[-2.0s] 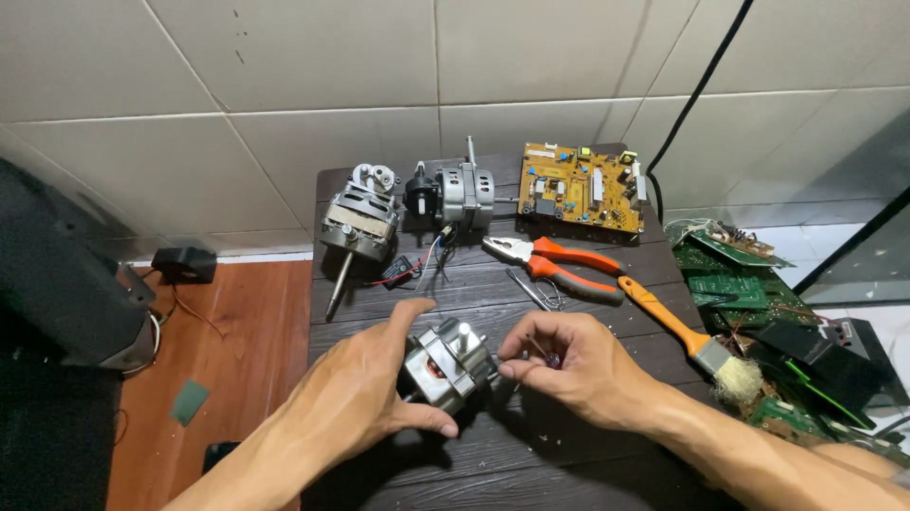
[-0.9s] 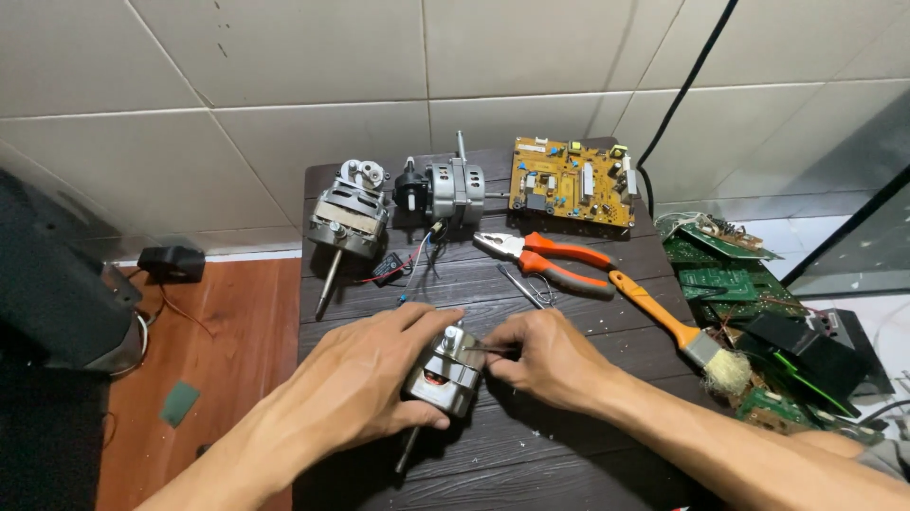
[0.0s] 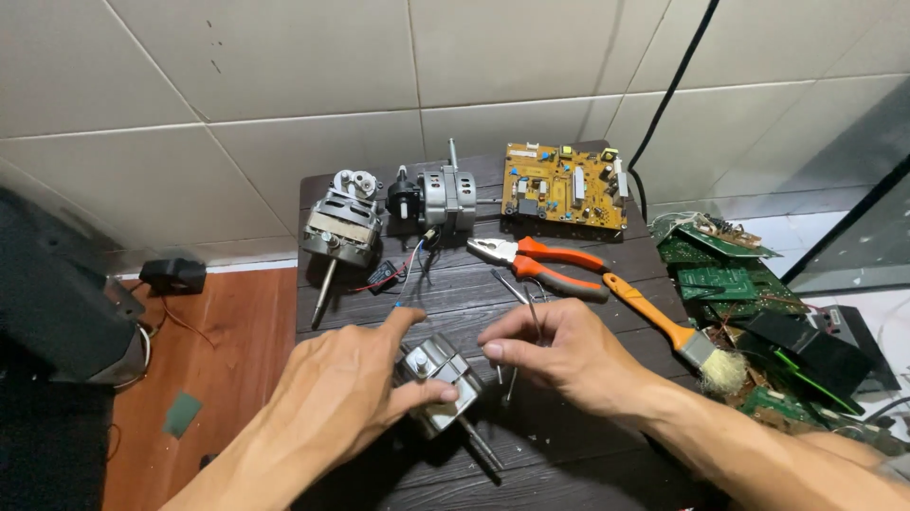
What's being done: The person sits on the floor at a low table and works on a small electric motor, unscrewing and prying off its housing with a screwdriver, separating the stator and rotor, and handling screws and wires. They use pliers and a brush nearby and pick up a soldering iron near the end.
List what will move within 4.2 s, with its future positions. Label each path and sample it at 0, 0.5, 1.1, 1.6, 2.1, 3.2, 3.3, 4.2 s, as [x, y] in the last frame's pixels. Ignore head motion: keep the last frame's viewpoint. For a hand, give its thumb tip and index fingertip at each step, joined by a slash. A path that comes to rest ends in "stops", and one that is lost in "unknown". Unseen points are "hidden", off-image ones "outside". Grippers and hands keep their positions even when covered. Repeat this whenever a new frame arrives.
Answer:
silver electric motor with copper windings: [438, 383] [450, 380] [461, 391] [458, 390] stops
small red-handled screwdriver: [542, 338] [541, 336] [542, 349] [552, 347] [543, 320] [522, 325] [524, 326] [526, 332]
left hand: [453, 396]/[409, 314] [459, 393]/[423, 341] [479, 388]/[471, 374] [450, 365]/[444, 358] [416, 349]/[423, 333] [439, 357]/[436, 347] [441, 357]/[437, 347] [427, 360]/[424, 360]
right hand: [495, 354]/[489, 351] [494, 358]/[487, 357] [501, 378]/[489, 380] [508, 369]/[478, 347] [498, 329]/[487, 316] [479, 349]/[479, 337] stops

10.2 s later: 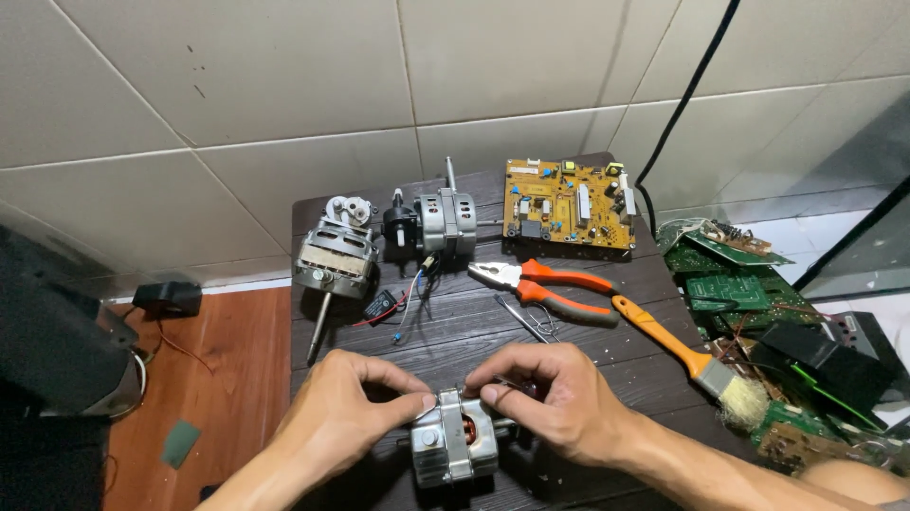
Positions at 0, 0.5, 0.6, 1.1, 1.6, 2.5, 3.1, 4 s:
small red-handled screwdriver: [529, 389] [529, 390] [529, 390] [529, 389] [530, 389] [536, 385] [554, 383] [560, 388]
left hand: [422, 408]/[418, 408] [421, 404]/[420, 405] [422, 402]/[420, 405] [419, 409]/[426, 401] [420, 418]/[435, 389] [422, 427]/[438, 382] stops
right hand: [490, 397]/[472, 391] [491, 397]/[473, 393] [491, 397]/[473, 392] [491, 398]/[473, 392] [491, 398]/[473, 392] [506, 407]/[490, 366] [551, 399]/[545, 384] [570, 403]/[547, 375]

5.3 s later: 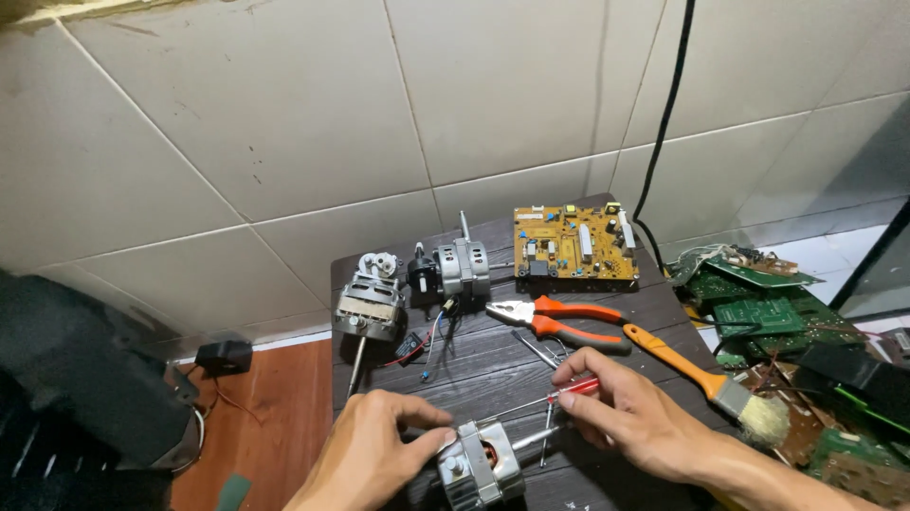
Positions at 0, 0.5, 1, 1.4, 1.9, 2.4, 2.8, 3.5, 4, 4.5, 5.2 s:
small red-handled screwdriver: [563, 393] [564, 389] [576, 384] [574, 391] [569, 392] [573, 397] [576, 394] [573, 397] [578, 408] [554, 441] [520, 446]
left hand: [439, 438]/[441, 424] [437, 434]/[438, 435] [436, 434]/[441, 432] [437, 434]/[441, 432] [440, 433]/[443, 432] [443, 435]/[447, 431] [446, 434]/[448, 431] [449, 432]/[450, 432] [456, 429]/[456, 430] [462, 429]/[463, 428] [462, 432]/[467, 432]
right hand: [569, 399]/[561, 395] [571, 397]/[560, 388] [565, 389]/[580, 402] [567, 396]/[582, 410] [571, 403]/[575, 402] [573, 399]/[593, 410] [573, 396]/[592, 414] [574, 403]/[572, 411] [574, 418]/[576, 421] [567, 457]/[573, 448] [564, 480]/[532, 439]

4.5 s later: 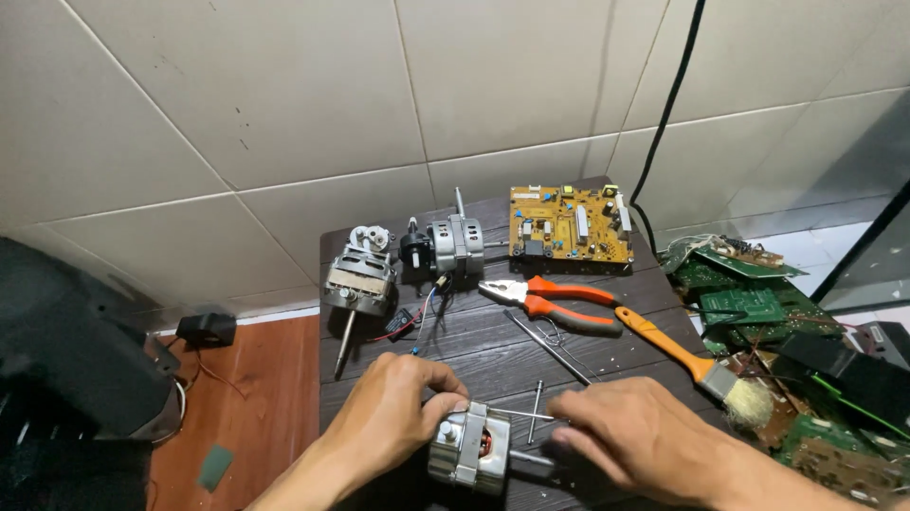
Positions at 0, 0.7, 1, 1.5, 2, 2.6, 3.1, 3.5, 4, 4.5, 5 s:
silver electric motor with copper windings: [471, 449] [472, 454] [473, 458] [473, 466] [468, 465] [473, 490] [474, 494] [483, 447] [503, 419] [499, 432] [499, 432]
small red-handled screwdriver: [547, 417] [513, 422] [519, 428] [506, 427] [524, 434] [570, 404] [600, 406] [586, 391] hidden hidden hidden
left hand: [455, 404]/[457, 403] [455, 407]/[460, 407] [457, 414]/[461, 410] [454, 420]/[460, 419] [457, 423]/[465, 416] [408, 493]/[456, 435] outside/[481, 442] outside/[481, 397] [464, 464]/[474, 360] [492, 386]/[475, 355] [566, 337]/[528, 345]
right hand: [559, 433]/[566, 424] [556, 455]/[525, 414] [542, 433]/[521, 437] [560, 465]/[516, 431] [538, 438]/[514, 441] [585, 415]/[581, 409] [600, 424]/[599, 414] [586, 405]/[589, 405] [615, 359]/[606, 342] [579, 319]/[583, 309] [570, 351]/[559, 342]

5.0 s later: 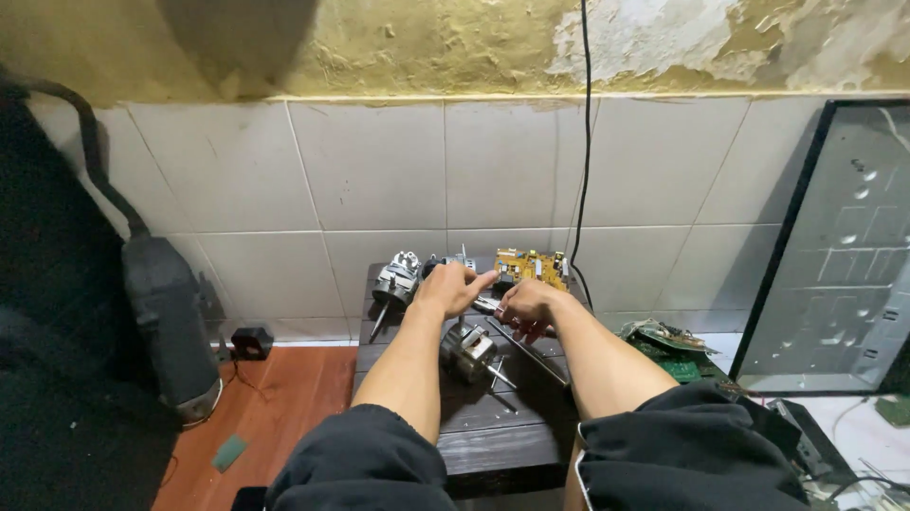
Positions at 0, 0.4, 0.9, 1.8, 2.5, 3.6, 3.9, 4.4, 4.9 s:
silver electric motor with copper windings: [469, 351] [469, 351] [469, 351] [453, 355] [456, 367] [470, 390] [463, 389] [465, 390] [449, 357]
small red-handled screwdriver: hidden [526, 325] [513, 320] [516, 328] [513, 334] [505, 349] [516, 351] [517, 355] [509, 378]
left hand: [492, 271]/[478, 291] [452, 281]/[438, 296] [425, 319]/[437, 281] [435, 314]/[441, 307] [437, 336]/[430, 328] [456, 392]/[452, 337] [453, 400]/[454, 334] [441, 396]/[451, 341] [434, 366]/[432, 309]
right hand: [505, 316]/[500, 315] [527, 323]/[524, 327] [517, 325]/[516, 330] [519, 335]/[518, 333] [517, 339]/[517, 336] [512, 349]/[516, 356] [524, 352]/[525, 357] [525, 359]/[523, 358] [509, 392]/[508, 387]

